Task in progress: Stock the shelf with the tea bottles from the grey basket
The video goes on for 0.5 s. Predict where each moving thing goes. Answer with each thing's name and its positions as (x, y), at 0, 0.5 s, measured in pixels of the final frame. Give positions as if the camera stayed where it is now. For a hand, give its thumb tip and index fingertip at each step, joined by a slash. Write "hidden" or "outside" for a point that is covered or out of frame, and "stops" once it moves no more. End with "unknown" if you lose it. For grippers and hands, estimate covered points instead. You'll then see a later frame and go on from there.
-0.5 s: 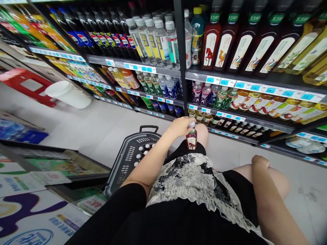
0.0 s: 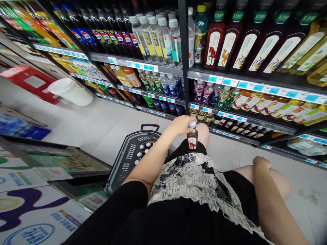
left hand: (193, 130)/(196, 124) (200, 139)/(202, 130)

